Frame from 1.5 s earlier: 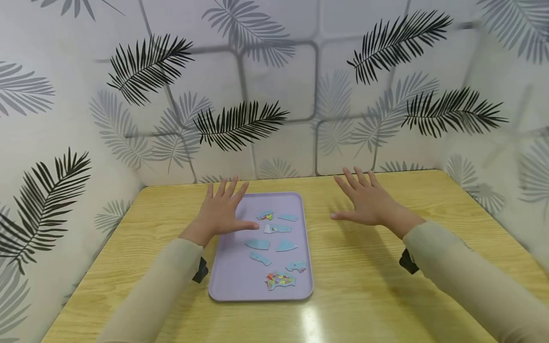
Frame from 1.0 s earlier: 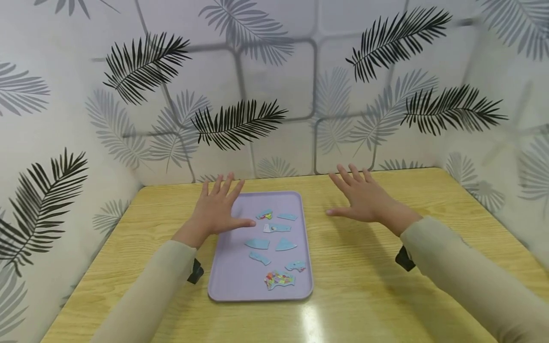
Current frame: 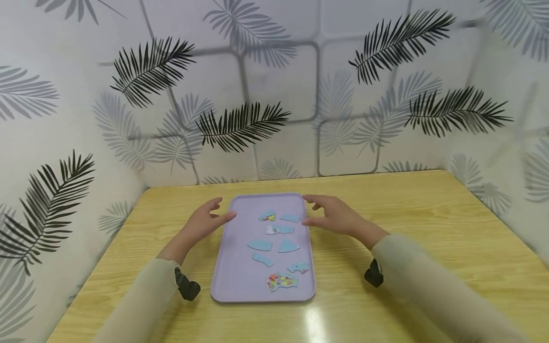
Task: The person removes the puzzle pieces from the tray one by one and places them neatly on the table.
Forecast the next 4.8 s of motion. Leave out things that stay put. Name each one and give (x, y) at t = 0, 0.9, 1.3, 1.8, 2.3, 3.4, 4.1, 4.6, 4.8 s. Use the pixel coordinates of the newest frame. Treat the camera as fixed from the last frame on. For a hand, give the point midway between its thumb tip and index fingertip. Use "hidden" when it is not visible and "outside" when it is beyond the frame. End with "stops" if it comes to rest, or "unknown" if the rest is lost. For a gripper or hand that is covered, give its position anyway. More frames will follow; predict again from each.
plain light blue puzzle piece: (290, 218) (290, 218) (290, 218) (289, 218) (289, 219) (290, 219) (297, 203) (314, 194) (318, 192)
left hand: (234, 202) (234, 217) stops
right hand: (302, 206) (295, 212) (292, 213) (291, 215) (292, 217) (293, 216) (300, 202) (314, 193) (317, 191)

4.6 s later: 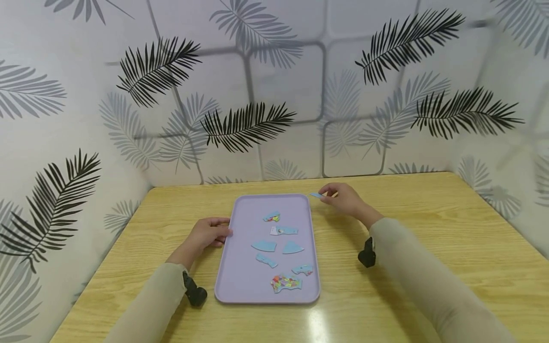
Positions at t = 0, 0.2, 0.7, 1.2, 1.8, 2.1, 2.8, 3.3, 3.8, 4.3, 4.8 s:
plain light blue puzzle piece: (318, 195) (322, 193) (329, 190) stops
right hand: (318, 194) (322, 192) (328, 188) (330, 188) (328, 188) (328, 188) (328, 189) (329, 189) (327, 186) (310, 191) (288, 200)

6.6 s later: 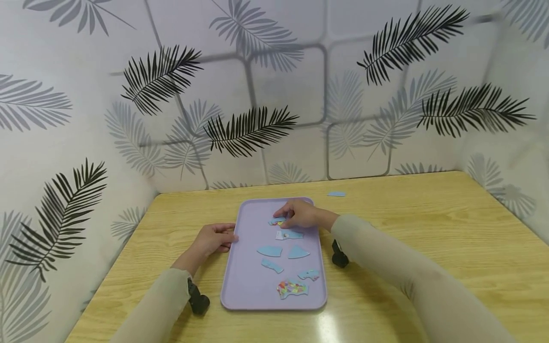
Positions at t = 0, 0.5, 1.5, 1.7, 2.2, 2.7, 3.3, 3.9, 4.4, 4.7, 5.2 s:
blue puzzle piece with yellow patch: (278, 221) (278, 221) (289, 209) (295, 206) (314, 203) (331, 203) (338, 205) stops
right hand: (279, 218) (280, 218) (288, 208) (293, 204) (312, 202) (328, 201) (334, 203) stops

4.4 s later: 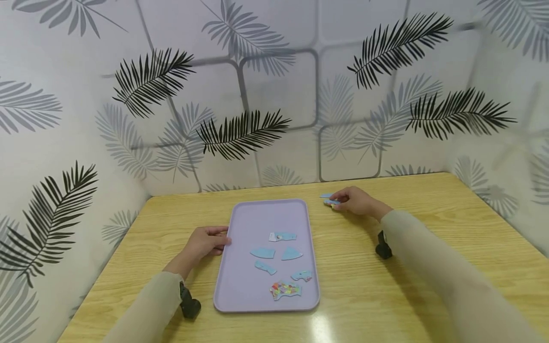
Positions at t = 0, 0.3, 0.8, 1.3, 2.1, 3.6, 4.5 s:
right hand: (329, 200) (328, 201) (327, 201) (327, 202) (328, 200) (294, 220) (287, 231)

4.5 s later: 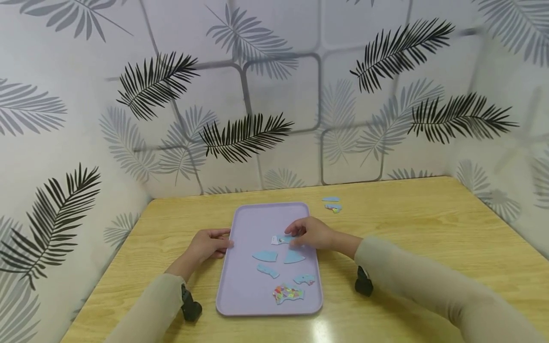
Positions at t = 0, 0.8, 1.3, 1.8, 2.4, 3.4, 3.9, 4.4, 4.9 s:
blue puzzle piece with white end: (285, 240) (285, 240) (284, 240) (285, 242) (285, 238) (301, 226) (323, 219) (334, 215) (338, 216)
right hand: (289, 234) (287, 237) (286, 237) (286, 236) (288, 233) (304, 223) (323, 216) (333, 212) (337, 213)

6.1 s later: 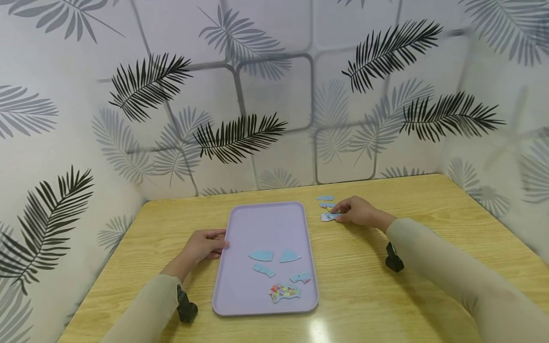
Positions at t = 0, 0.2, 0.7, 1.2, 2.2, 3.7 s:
right hand: (330, 212) (330, 213) (330, 213) (330, 213) (323, 210) (294, 241)

